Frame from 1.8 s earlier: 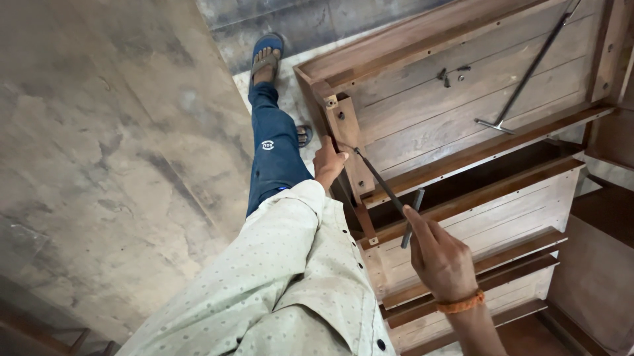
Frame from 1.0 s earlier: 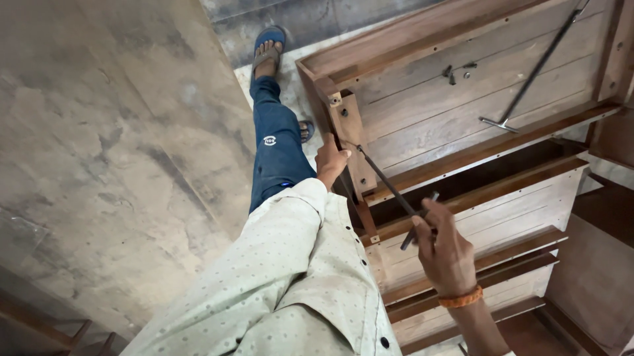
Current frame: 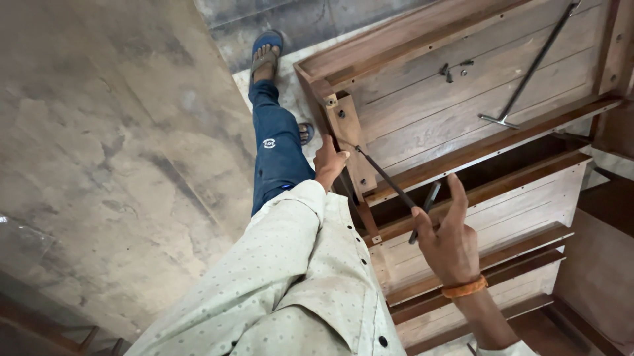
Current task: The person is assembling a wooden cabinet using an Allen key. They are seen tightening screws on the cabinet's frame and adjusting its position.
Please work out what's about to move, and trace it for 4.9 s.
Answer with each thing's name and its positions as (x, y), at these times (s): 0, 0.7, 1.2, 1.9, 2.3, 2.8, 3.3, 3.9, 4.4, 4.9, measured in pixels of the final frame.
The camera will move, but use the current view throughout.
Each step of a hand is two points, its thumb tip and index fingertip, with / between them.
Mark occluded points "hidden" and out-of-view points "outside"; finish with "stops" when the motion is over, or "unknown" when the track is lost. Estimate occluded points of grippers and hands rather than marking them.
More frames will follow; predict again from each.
black T-handle Allen key: (389, 181) (391, 178) (387, 176) (388, 179) (379, 174) (386, 174) (382, 166) (395, 156) (405, 159) (405, 162)
left hand: (346, 152)/(328, 135) (346, 152)/(328, 134) (346, 153)/(328, 137) (347, 153)/(329, 137) (347, 153)/(329, 136) (346, 150)/(333, 138) (329, 109)/(321, 75) (305, 102)/(315, 73) (293, 90)/(300, 83) (304, 76)/(308, 88)
right hand: (416, 212)/(448, 182) (428, 209)/(423, 193) (418, 221)/(422, 189) (433, 225)/(422, 199) (413, 209)/(409, 193) (397, 204)/(405, 186) (385, 213)/(378, 189) (400, 182)/(403, 168) (407, 173)/(417, 159) (425, 178)/(439, 169)

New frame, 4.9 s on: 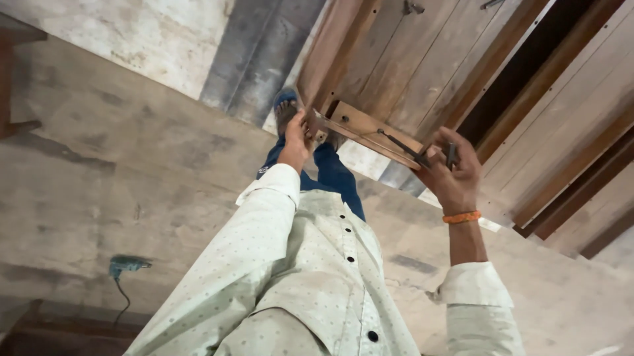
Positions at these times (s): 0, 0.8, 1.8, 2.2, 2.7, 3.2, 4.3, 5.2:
black T-handle Allen key: (406, 148) (407, 163) (403, 158) (402, 160) (391, 167) (370, 162) (354, 167) (356, 182)
left hand: (301, 110)/(311, 112) (296, 114)/(305, 114) (280, 127)/(285, 130) (303, 116)/(309, 123) (313, 111)/(316, 110) (318, 113)/(321, 116) (303, 118)/(311, 114) (317, 142)/(318, 139)
right hand: (432, 152)/(442, 133) (447, 183)/(434, 167) (425, 185)/(429, 166) (422, 187)/(431, 171) (432, 196)/(428, 189) (409, 194)/(408, 186) (377, 186)/(384, 170) (386, 202)/(379, 189)

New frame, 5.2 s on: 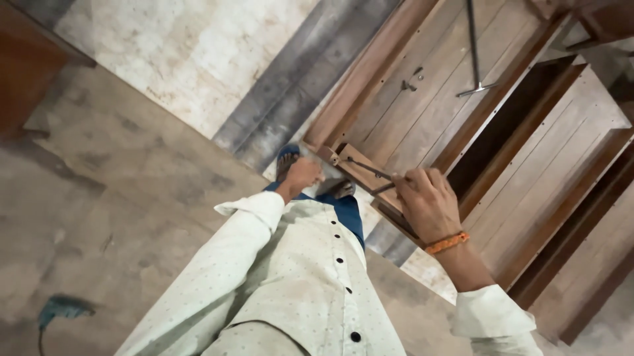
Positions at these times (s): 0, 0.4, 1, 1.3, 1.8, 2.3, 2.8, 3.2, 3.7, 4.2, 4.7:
black T-handle Allen key: (374, 171) (393, 178) (392, 172) (394, 178) (391, 173) (385, 184) (380, 179) (385, 177) (379, 186) (380, 178) (375, 166)
left hand: (322, 177)/(323, 175) (373, 181)/(385, 168) (381, 170)/(388, 163) (390, 182)/(392, 175) (386, 177)/(388, 171) (382, 180)/(389, 176) (384, 182)/(388, 175) (384, 181)/(386, 174) (385, 185)/(387, 179) (381, 177)/(382, 169) (367, 163)/(374, 156)
right hand: (398, 191)/(394, 176) (392, 194)/(389, 178) (411, 185)/(413, 165) (406, 179)/(409, 174) (413, 185)/(405, 161) (403, 193)/(392, 172) (389, 191)/(393, 167) (398, 181)/(397, 154) (387, 198)/(391, 174) (405, 185)/(384, 165) (405, 170)/(407, 165)

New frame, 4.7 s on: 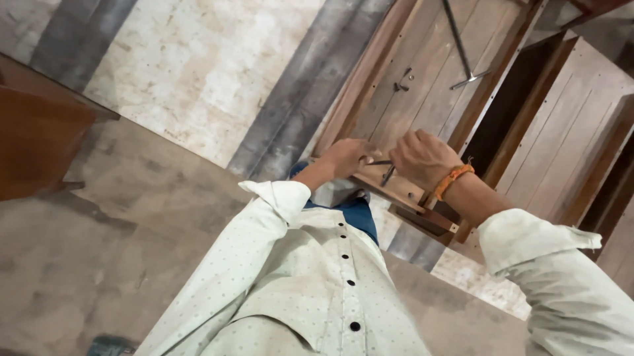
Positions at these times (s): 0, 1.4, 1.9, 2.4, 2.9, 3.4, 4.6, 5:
black T-handle Allen key: (378, 163) (394, 166) (370, 171) (376, 170) (369, 172) (370, 169) (375, 167) (477, 158)
left hand: (370, 162)/(377, 155) (389, 172)/(391, 165) (356, 165)/(359, 161) (335, 164)/(335, 161) (290, 191)/(290, 188) (291, 184)/(291, 181) (314, 177)/(327, 184) (379, 206)/(383, 209)
right hand: (406, 161)/(408, 156) (409, 148)/(410, 135) (398, 185)/(396, 178) (395, 175)/(394, 166) (367, 189)/(376, 177) (377, 180)/(378, 175) (382, 178)/(388, 180) (537, 185)/(526, 180)

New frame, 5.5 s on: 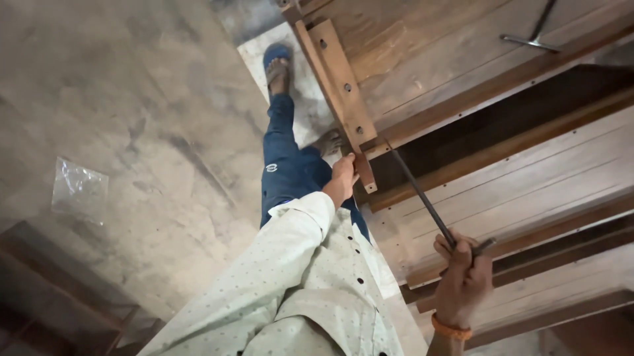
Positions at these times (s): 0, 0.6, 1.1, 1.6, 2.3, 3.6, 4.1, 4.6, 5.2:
black T-handle Allen key: (420, 194) (390, 173) (379, 169) (366, 143) (344, 174) (351, 162) (353, 164) (354, 167) (347, 165)
left hand: (352, 154)/(356, 158) (367, 162)/(367, 162) (361, 160)/(368, 165) (339, 147)/(348, 144) (359, 168)/(362, 160) (358, 187)/(363, 163) (362, 182)/(365, 169) (360, 183)/(362, 163) (361, 183)/(362, 162)
right hand: (467, 243)/(457, 236) (427, 214)/(426, 208) (416, 203)/(418, 198) (398, 176)/(404, 159) (387, 199)/(373, 185) (399, 198)/(381, 171) (396, 196)/(390, 162) (388, 197)/(383, 163) (388, 195)/(375, 166)

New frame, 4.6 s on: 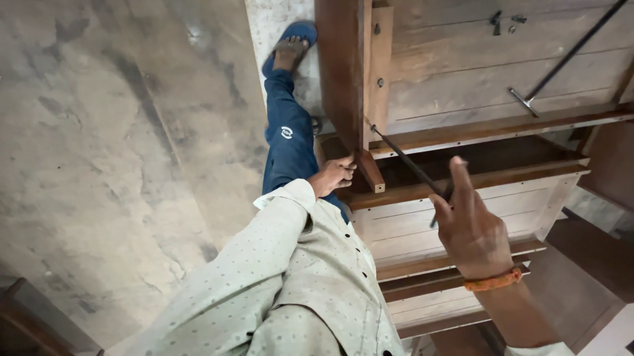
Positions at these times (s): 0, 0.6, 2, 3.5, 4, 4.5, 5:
black T-handle Allen key: (409, 162) (408, 159) (413, 157) (402, 151) (406, 153) (404, 149) (403, 148)
right hand: (435, 201)/(447, 167) (440, 199)/(445, 168) (456, 202)/(447, 176) (441, 183)/(431, 162) (433, 185)/(437, 180) (411, 194)/(416, 177) (404, 194)/(409, 190)

